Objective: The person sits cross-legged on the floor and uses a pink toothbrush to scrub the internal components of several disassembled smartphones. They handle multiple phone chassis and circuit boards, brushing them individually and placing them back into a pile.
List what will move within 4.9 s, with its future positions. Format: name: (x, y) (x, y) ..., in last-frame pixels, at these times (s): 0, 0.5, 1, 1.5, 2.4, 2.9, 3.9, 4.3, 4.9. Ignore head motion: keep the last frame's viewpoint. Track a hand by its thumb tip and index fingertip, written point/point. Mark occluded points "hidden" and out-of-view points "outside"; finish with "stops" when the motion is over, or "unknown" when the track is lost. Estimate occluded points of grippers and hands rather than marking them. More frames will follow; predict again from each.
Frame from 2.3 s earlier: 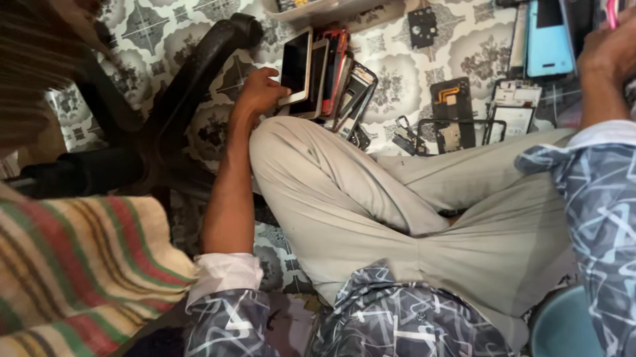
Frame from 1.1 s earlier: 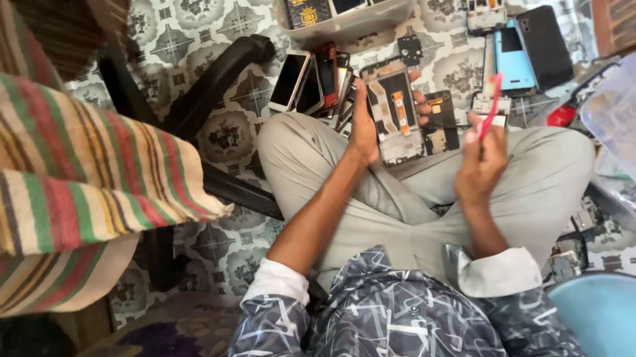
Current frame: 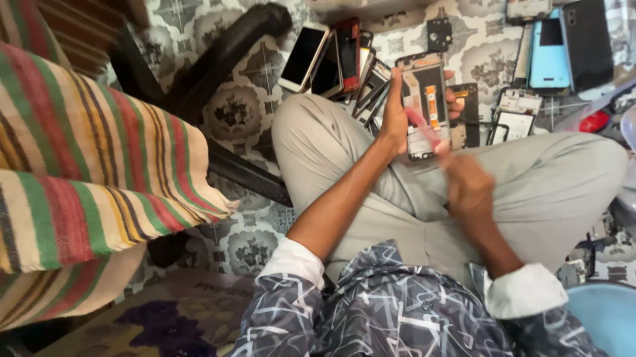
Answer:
pink toothbrush: (429, 135) (425, 136) (425, 149) (426, 155) (422, 161) (423, 157) (423, 111) (428, 107) (448, 107)
phone chassis with orange flex cable: (424, 104) (424, 107) (413, 99) (401, 93) (395, 91) (398, 91) (420, 107) (430, 109) (427, 112)
left hand: (389, 70)/(450, 74) (387, 72)/(449, 76) (374, 69)/(436, 67) (354, 69)/(418, 57) (346, 72)/(407, 55) (350, 69)/(414, 53) (386, 81)/(445, 74) (394, 81)/(452, 77) (397, 84)/(451, 80)
right hand: (449, 164)/(443, 156) (442, 165)/(436, 149) (440, 175)/(439, 153) (450, 183)/(438, 163) (439, 188)/(436, 164) (439, 188)/(439, 166) (440, 144)/(440, 121) (436, 145)/(442, 122) (457, 136)/(451, 131)

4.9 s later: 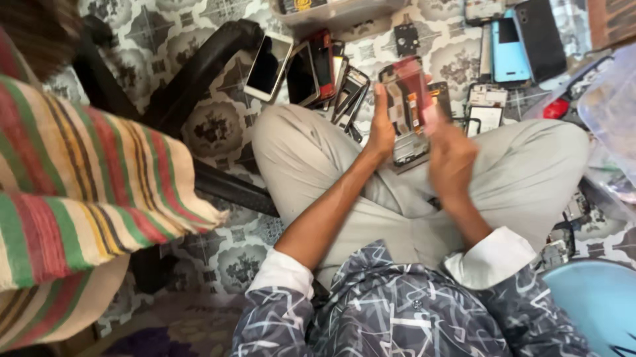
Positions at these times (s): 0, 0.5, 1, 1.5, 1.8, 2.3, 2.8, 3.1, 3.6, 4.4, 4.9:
pink toothbrush: (425, 103) (429, 101) (429, 101) (440, 98) (437, 98) (421, 106) (428, 126) (421, 95) (426, 84) (422, 129) (420, 156)
phone chassis with orange flex cable: (406, 110) (409, 111) (410, 112) (410, 112) (414, 107) (417, 106) (393, 98) (397, 101) (400, 105) (377, 93) (373, 91)
left hand: (375, 85)/(426, 78) (381, 85)/(429, 82) (382, 86)/(426, 82) (381, 86)/(432, 92) (382, 86)/(434, 86) (381, 86)/(430, 82) (354, 78)/(405, 64) (360, 78)/(411, 70) (362, 81)/(415, 82) (334, 75)/(390, 54) (329, 77)/(383, 51)
right hand: (436, 130)/(430, 126) (439, 126)/(436, 120) (438, 125)/(433, 120) (446, 126)/(445, 107) (444, 126)/(441, 126) (435, 136)/(431, 134) (435, 150)/(440, 130) (430, 125)/(432, 110) (438, 117)/(440, 98) (434, 156)/(435, 139) (437, 178)/(434, 169)

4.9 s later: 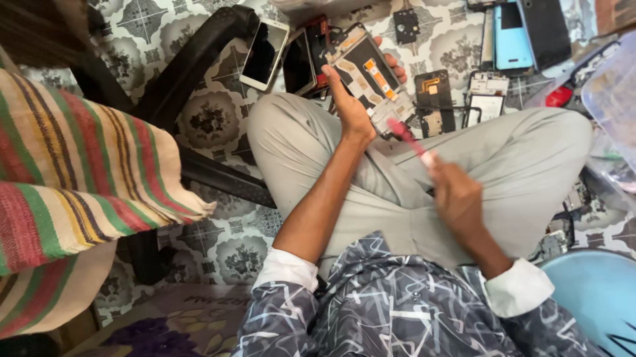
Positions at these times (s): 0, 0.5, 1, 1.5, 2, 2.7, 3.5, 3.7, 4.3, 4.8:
pink toothbrush: (417, 148) (403, 142) (406, 139) (404, 133) (401, 127) (403, 116) (411, 100) (423, 90) (399, 99) (399, 96)
phone chassis with orange flex cable: (370, 81) (377, 81) (379, 83) (384, 84) (390, 86) (394, 87) (402, 89) (403, 88) (398, 89) (404, 91)
left hand: (324, 68)/(379, 40) (330, 67)/(388, 43) (333, 66)/(394, 42) (339, 65)/(401, 43) (347, 66)/(407, 50) (350, 68)/(410, 52) (361, 68)/(417, 53) (361, 69)/(418, 55) (356, 69)/(416, 54) (363, 70)/(418, 54)
right hand: (435, 169)/(432, 161) (421, 163)/(420, 157) (425, 159)/(422, 147) (420, 156)/(420, 140) (418, 152)/(418, 140) (422, 139)/(420, 143) (422, 129)/(422, 119) (430, 121)/(427, 109) (406, 130)/(411, 116) (409, 125)/(414, 125)

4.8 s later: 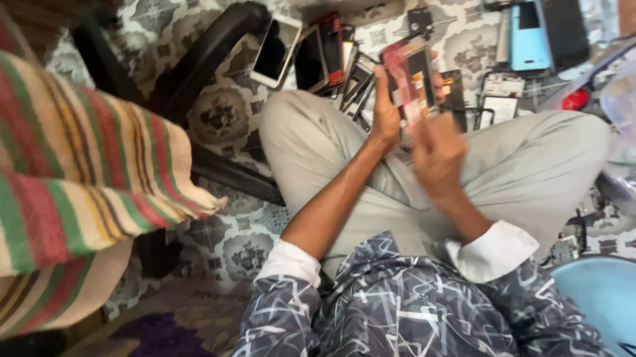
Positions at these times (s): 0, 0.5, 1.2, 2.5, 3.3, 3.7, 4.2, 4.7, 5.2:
pink toothbrush: (406, 95) (405, 93) (435, 73) (413, 85) (413, 147) (402, 126) (402, 113) (418, 125) (404, 122)
phone chassis with orange flex cable: (411, 90) (412, 90) (412, 92) (413, 92) (404, 86) (393, 83) (395, 85) (415, 91) (395, 85)
left hand: (370, 68)/(427, 53) (370, 67)/(427, 54) (376, 70)/(430, 61) (371, 70)/(431, 61) (348, 66)/(423, 46) (343, 63)/(412, 42) (349, 60)/(413, 44) (369, 61)/(427, 48) (348, 63)/(410, 47)
right hand: (415, 125)/(421, 125) (414, 125)/(420, 125) (435, 109)/(440, 102) (421, 119)/(425, 105) (422, 171)/(424, 158) (415, 152)/(417, 142) (417, 141)/(418, 127) (431, 154)/(433, 148) (419, 149)/(421, 134)

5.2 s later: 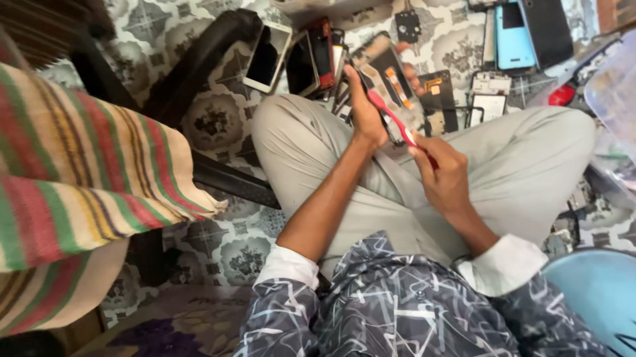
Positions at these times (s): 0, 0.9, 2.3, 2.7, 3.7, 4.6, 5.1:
pink toothbrush: (399, 123) (413, 153) (431, 133) (423, 88) (427, 126) (403, 115) (435, 81)
phone chassis with orange flex cable: (389, 87) (370, 77) (371, 85) (391, 89) (393, 92) (392, 94) (400, 96)
left hand: (342, 67)/(402, 50) (320, 66)/(380, 39) (324, 67)/(387, 40) (340, 68)/(405, 48) (345, 67)/(411, 51) (348, 66)/(415, 51) (358, 67)/(420, 53)
right hand: (413, 150)/(415, 135) (428, 175)/(428, 161) (446, 159)/(448, 148) (436, 117)/(438, 105) (437, 149)/(437, 144) (424, 138)/(423, 141) (444, 114)/(448, 101)

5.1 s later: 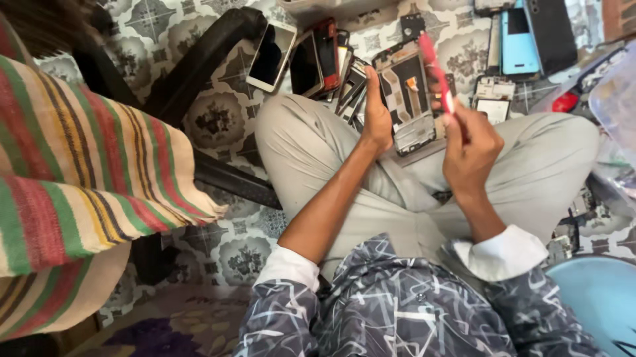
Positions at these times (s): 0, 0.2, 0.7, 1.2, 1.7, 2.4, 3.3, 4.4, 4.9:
pink toothbrush: (442, 82) (416, 95) (403, 99) (408, 98) (409, 93) (439, 77) (430, 121) (437, 134) (431, 135)
phone chassis with orange flex cable: (405, 97) (405, 95) (403, 96) (409, 95) (411, 97) (414, 97) (390, 86) (386, 82) (383, 89)
left hand: (365, 66)/(427, 54) (364, 64)/(432, 59) (363, 65)/(429, 56) (369, 66)/(430, 58) (372, 68)/(433, 62) (377, 67)/(431, 62) (344, 59)/(409, 42) (332, 65)/(396, 42) (335, 71)/(396, 51)
right hand: (450, 116)/(455, 103) (427, 123)/(431, 115) (416, 130)/(419, 124) (420, 125)/(423, 115) (421, 126)/(424, 118) (446, 110)/(448, 101) (440, 149)/(444, 138) (448, 157)/(448, 158) (443, 164)/(444, 153)

